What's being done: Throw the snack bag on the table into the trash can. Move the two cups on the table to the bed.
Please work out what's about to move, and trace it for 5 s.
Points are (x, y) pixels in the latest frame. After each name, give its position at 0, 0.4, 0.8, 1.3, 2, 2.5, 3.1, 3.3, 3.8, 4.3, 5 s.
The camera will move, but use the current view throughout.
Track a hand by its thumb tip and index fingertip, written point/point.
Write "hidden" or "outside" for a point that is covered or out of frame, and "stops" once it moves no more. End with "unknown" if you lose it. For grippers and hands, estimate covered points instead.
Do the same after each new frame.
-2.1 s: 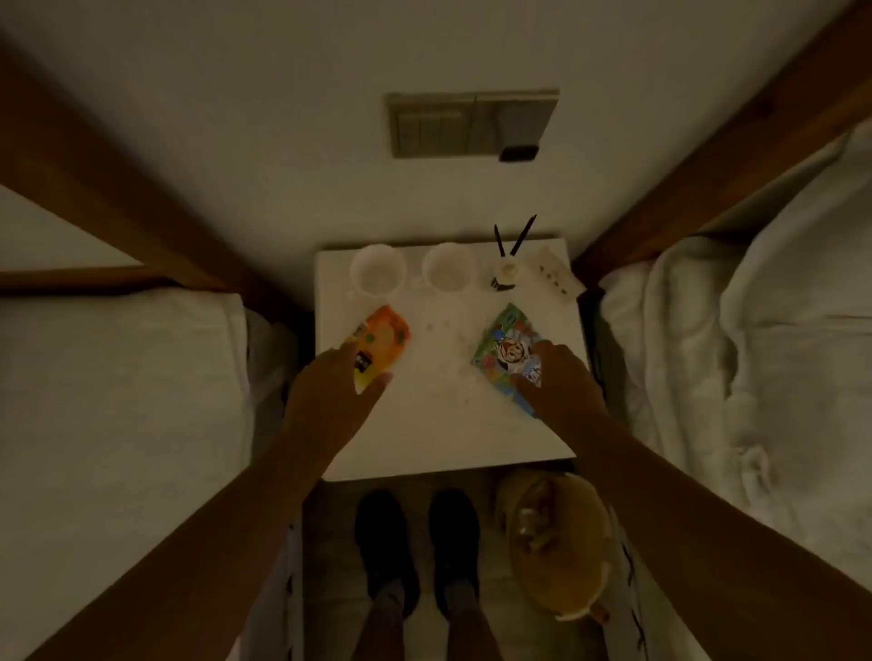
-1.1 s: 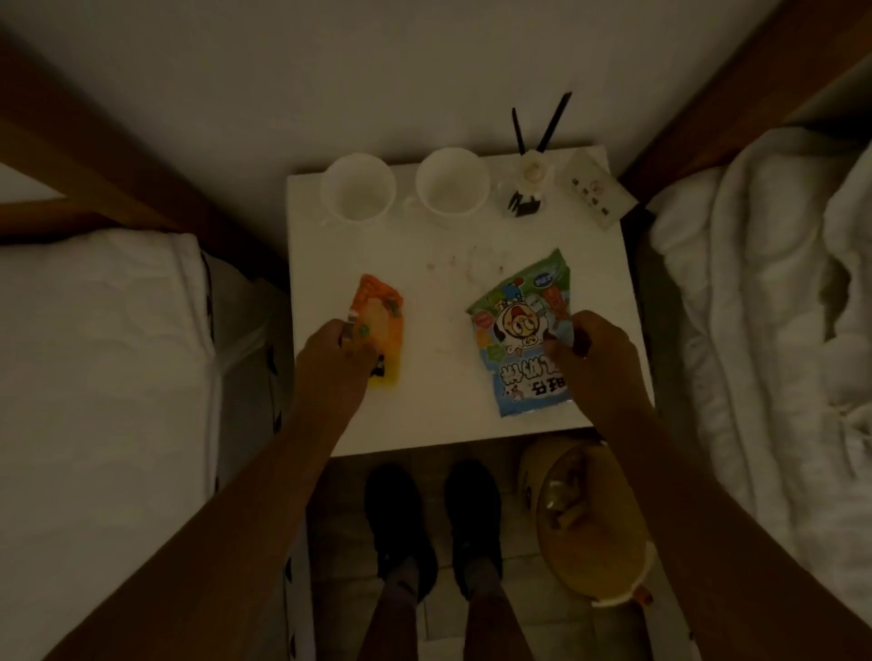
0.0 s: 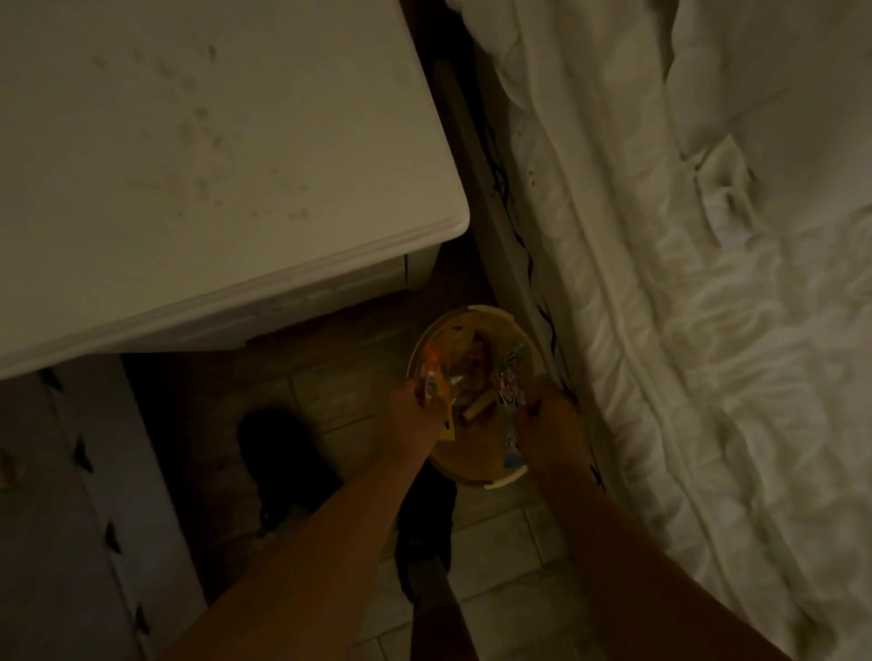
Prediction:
orange snack bag: (436, 387) (440, 371) (369, 364) hidden hidden hidden hidden hidden hidden hidden hidden
blue and green snack bag: (512, 402) (470, 392) stops
left hand: (444, 383)/(446, 397) (447, 391)/(444, 390) (301, 285)/(293, 282) outside outside outside outside outside outside outside outside
right hand: (525, 411)/(528, 409) (514, 388)/(519, 373) (361, 253)/(369, 244) outside outside outside outside outside outside outside outside

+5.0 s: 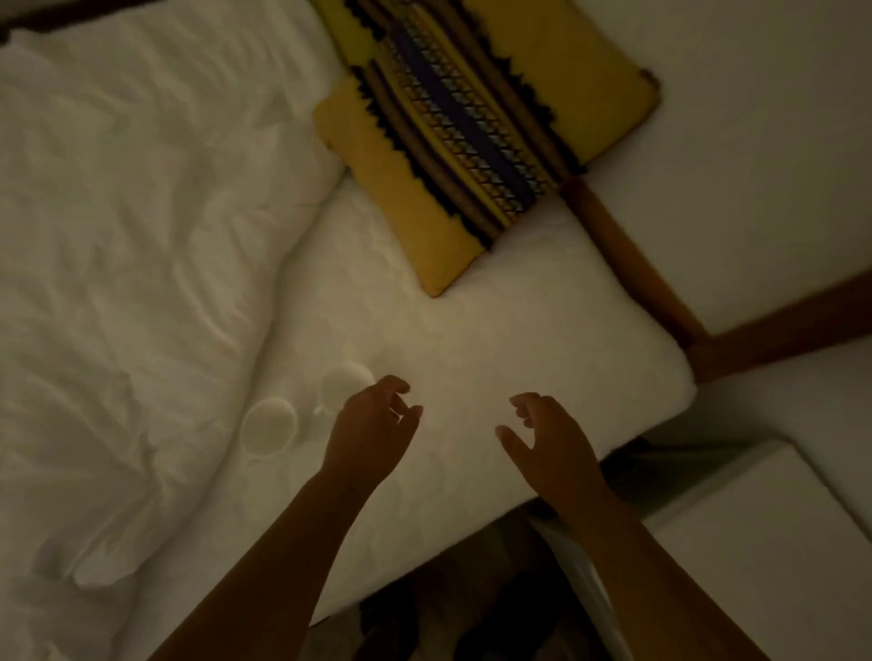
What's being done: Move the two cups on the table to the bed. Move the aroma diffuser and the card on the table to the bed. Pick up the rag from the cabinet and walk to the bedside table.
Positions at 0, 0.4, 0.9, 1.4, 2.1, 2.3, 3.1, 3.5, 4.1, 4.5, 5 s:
reed diffuser with white flower: outside outside outside outside outside (829, 559) (443, 358) (429, 362) (423, 364) (423, 364) hidden
small white printed card: outside outside outside outside outside outside (505, 348) (476, 341) (480, 344) (480, 344) hidden
left hand: (421, 405)/(408, 387) (690, 492)/(682, 467) outside/(870, 636) outside outside (821, 578)/(845, 558) (461, 366)/(454, 337) (439, 360)/(434, 345) (432, 419)/(398, 387) (305, 576)/(271, 511) outside
right hand: (496, 425)/(509, 398) (748, 546)/(752, 540) outside outside outside outside (514, 347)/(512, 336) (490, 339)/(485, 328) (499, 378)/(511, 340) (347, 569)/(360, 518) outside

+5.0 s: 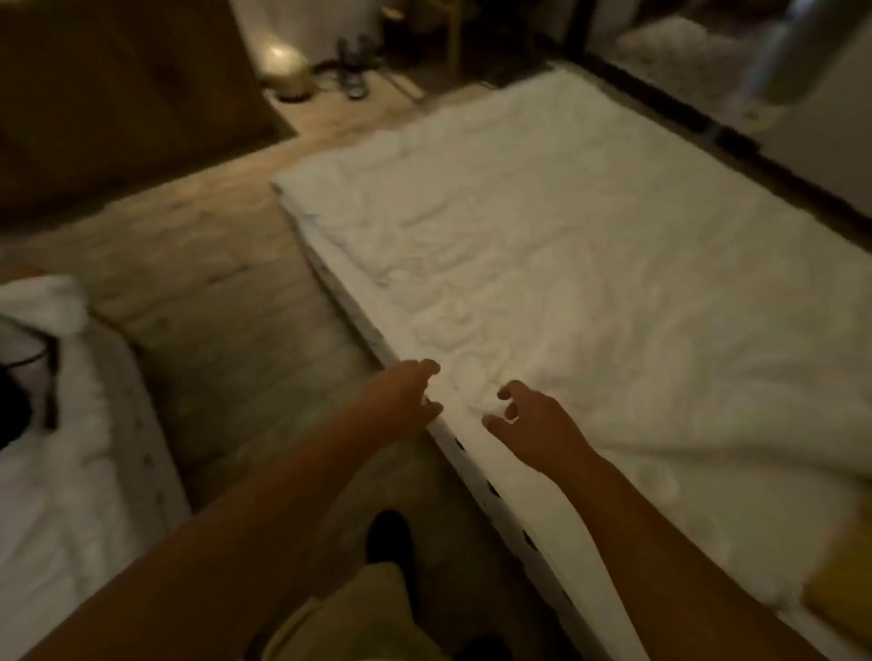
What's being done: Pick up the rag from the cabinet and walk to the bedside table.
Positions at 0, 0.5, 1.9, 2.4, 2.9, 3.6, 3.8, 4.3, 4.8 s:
left hand: (440, 404)/(437, 365) (132, 279)/(128, 264) outside outside outside outside outside outside outside
right hand: (480, 415)/(497, 397) (181, 252)/(203, 236) outside outside outside outside outside outside outside/(175, 7)

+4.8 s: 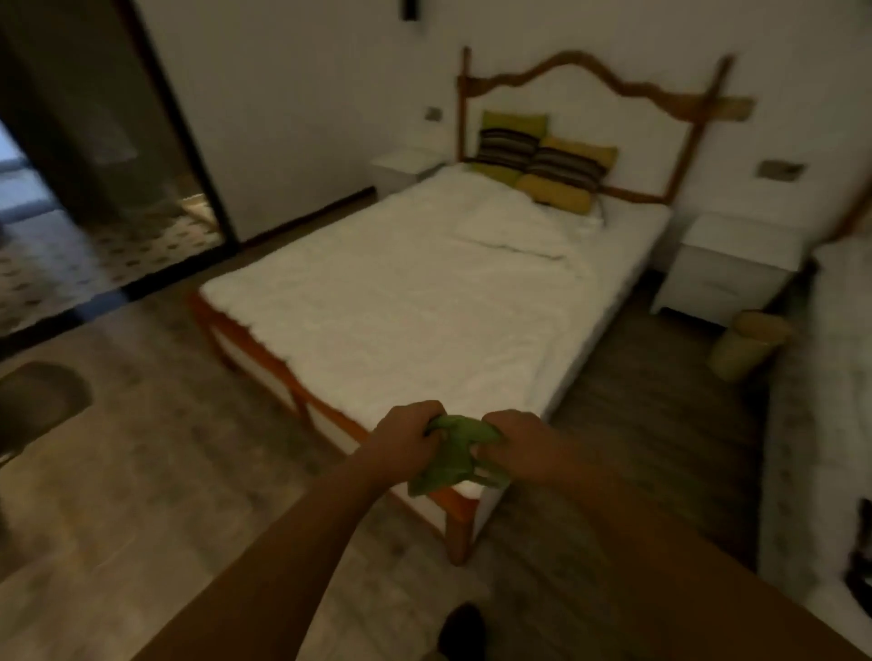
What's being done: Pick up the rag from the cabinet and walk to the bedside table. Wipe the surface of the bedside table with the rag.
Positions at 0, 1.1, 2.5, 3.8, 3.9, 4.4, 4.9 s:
green rag: (458, 452) (750, 246) (747, 184) (711, 230) (714, 231) (720, 234) (756, 229)
left hand: (435, 427)/(439, 431) (738, 235)/(744, 235) (735, 181)/(735, 183) (700, 231)/(700, 232) (699, 230)/(702, 230) (707, 228)/(708, 225) (707, 229)/(707, 226)
right hand: (472, 446)/(483, 452) (762, 241)/(769, 246) (756, 183)/(760, 187) (718, 231)/(716, 234) (711, 230)/(709, 234) (711, 238)/(713, 233) (747, 231)/(756, 227)

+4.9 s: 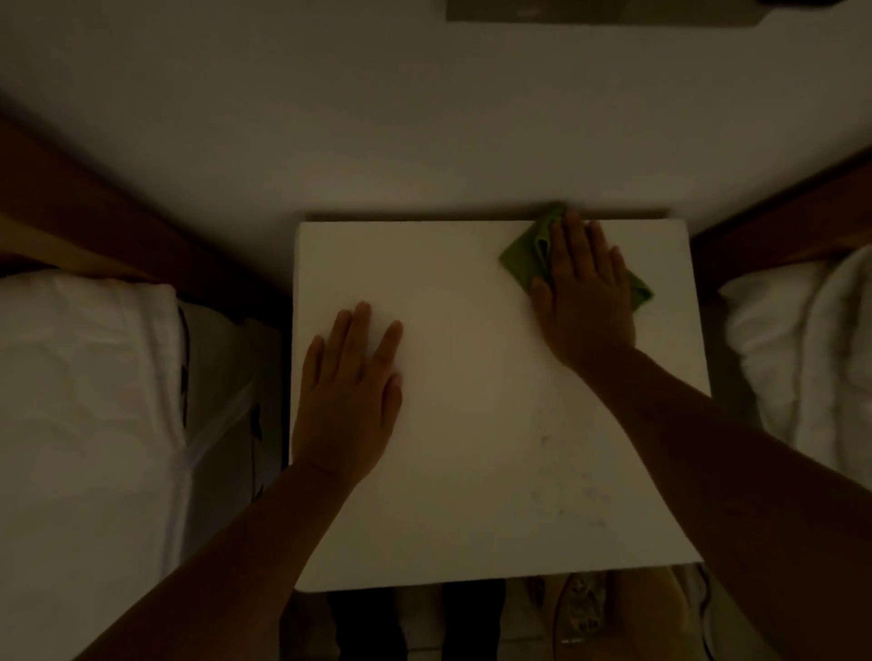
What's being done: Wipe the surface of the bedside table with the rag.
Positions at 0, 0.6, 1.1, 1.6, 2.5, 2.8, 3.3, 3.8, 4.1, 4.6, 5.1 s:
green rag: (570, 266) (458, 459) (462, 432) (608, 267) (441, 535) (378, 546) (679, 379) (366, 532) (369, 577) (367, 578) outside
left hand: (392, 374)/(389, 326) (391, 372)/(390, 324) (391, 371)/(388, 325) (390, 374)/(383, 323) (391, 371)/(383, 320) (387, 373)/(381, 323) (390, 372)/(385, 322) (370, 366)/(375, 326) (352, 486)/(359, 443) (321, 567)/(330, 539) outside
right hand: (539, 278)/(563, 227) (425, 491)/(426, 425) (429, 463)/(429, 401) (571, 281)/(586, 230) (405, 572)/(408, 497) (344, 587)/(338, 513) (653, 386)/(691, 346) (331, 571)/(327, 499) (349, 609)/(316, 550) (406, 573)/(405, 538) outside

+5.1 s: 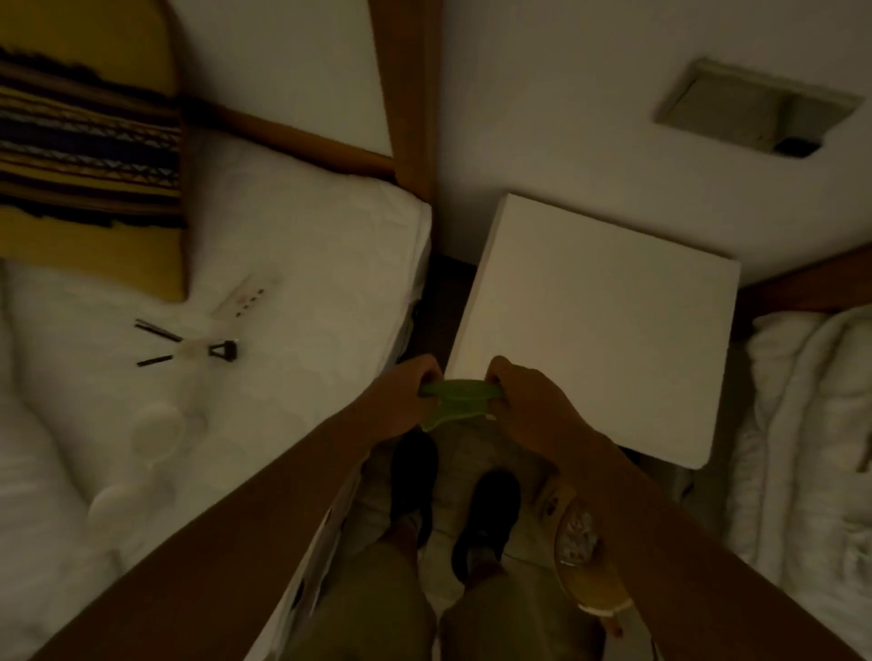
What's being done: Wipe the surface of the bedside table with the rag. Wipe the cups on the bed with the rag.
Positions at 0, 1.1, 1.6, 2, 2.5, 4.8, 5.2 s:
white cup: (120, 515) (120, 515) (120, 515) (120, 515) (120, 515) (29, 598) (51, 600)
green rag: (461, 402) (145, 612) (186, 572) (194, 531) (186, 531) (0, 614) (65, 574)
left hand: (435, 398)/(435, 391) (95, 564)/(126, 564) (202, 556)/(207, 556) (90, 555)/(84, 556) (137, 503)/(67, 496) outside/(5, 558) outside
right hand: (492, 394)/(492, 393) (144, 631)/(134, 600) (136, 575)/(150, 566) (185, 514)/(178, 511) (176, 525)/(169, 511) outside (15, 561)/(25, 546)

